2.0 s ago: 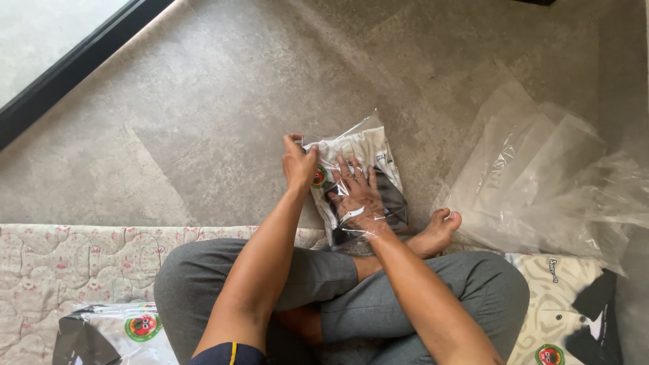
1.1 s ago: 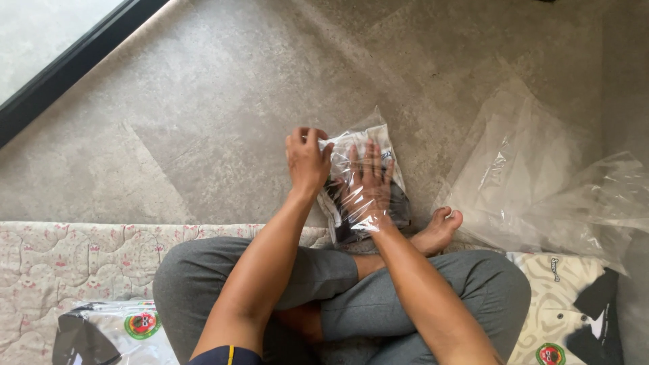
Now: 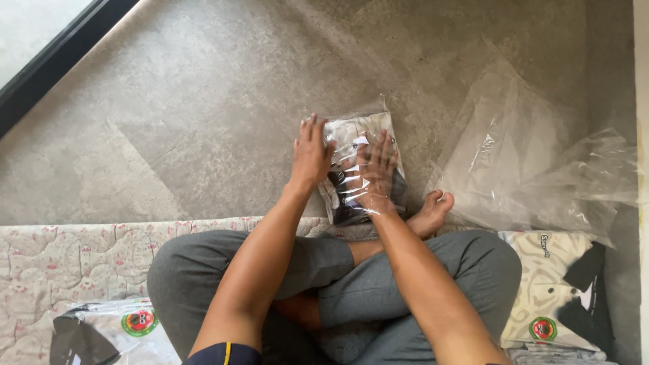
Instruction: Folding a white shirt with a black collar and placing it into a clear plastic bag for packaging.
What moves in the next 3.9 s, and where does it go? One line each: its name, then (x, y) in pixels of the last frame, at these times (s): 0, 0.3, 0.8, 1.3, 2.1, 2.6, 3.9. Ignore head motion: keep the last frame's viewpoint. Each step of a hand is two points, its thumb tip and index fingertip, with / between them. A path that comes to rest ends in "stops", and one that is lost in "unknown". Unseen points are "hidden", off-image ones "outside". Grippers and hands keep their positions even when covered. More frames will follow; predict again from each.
folded white shirt with black collar: (362, 167) (357, 162) (352, 160) (348, 156) (358, 155) (360, 149) (359, 143)
clear plastic bag: (361, 166) (357, 163) (352, 164) (348, 160) (358, 158) (360, 153) (359, 148)
left hand: (334, 146)/(324, 122) (326, 157)/(301, 152) (323, 157)/(303, 149) (317, 168)/(299, 149) (327, 186)/(306, 165) (314, 195)/(301, 169) (321, 176)/(312, 169)
right hand: (346, 163)/(361, 138) (345, 185)/(349, 151) (326, 201)/(320, 172) (337, 210)/(313, 190) (333, 199)/(347, 166) (329, 197)/(350, 159) (397, 172)/(406, 171)

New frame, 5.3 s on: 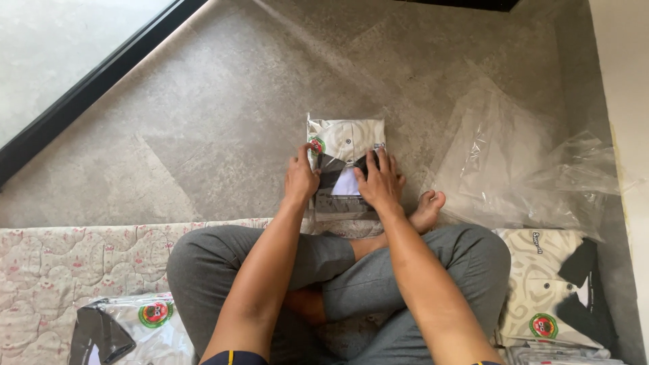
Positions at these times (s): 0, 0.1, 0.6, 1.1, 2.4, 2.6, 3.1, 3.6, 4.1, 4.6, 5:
left hand: (318, 171)/(308, 146) (319, 173)/(313, 147) (323, 165)/(305, 141) (342, 174)/(317, 147) (331, 148)/(315, 127) (343, 159)/(328, 130) (347, 163)/(336, 134) (353, 166)/(350, 137) (318, 190)/(310, 185) (309, 203)/(304, 188) (307, 194)/(304, 182)
right hand: (358, 166)/(368, 151) (358, 166)/(373, 153) (351, 168)/(371, 147) (345, 178)/(359, 151) (347, 181)/(357, 154) (349, 173)/(363, 152) (357, 165)/(375, 145) (376, 149)/(393, 141) (390, 189)/(395, 171) (384, 207)/(403, 181) (388, 187)/(409, 166)

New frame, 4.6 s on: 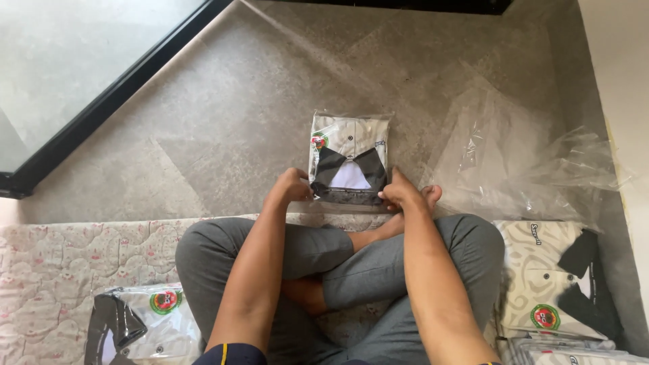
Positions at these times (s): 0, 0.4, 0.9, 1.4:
folded white shirt with black collar: (349, 159) (346, 148) (345, 140) (344, 128)
clear plastic bag: (349, 162) (346, 151) (345, 146) (344, 136)
left hand: (311, 192)/(306, 180) (308, 184)/(306, 173) (311, 183)/(306, 181) (305, 168)/(304, 170)
right hand: (381, 195)/(398, 172) (383, 176)/(403, 157) (384, 176)/(386, 175) (383, 172)/(381, 174)

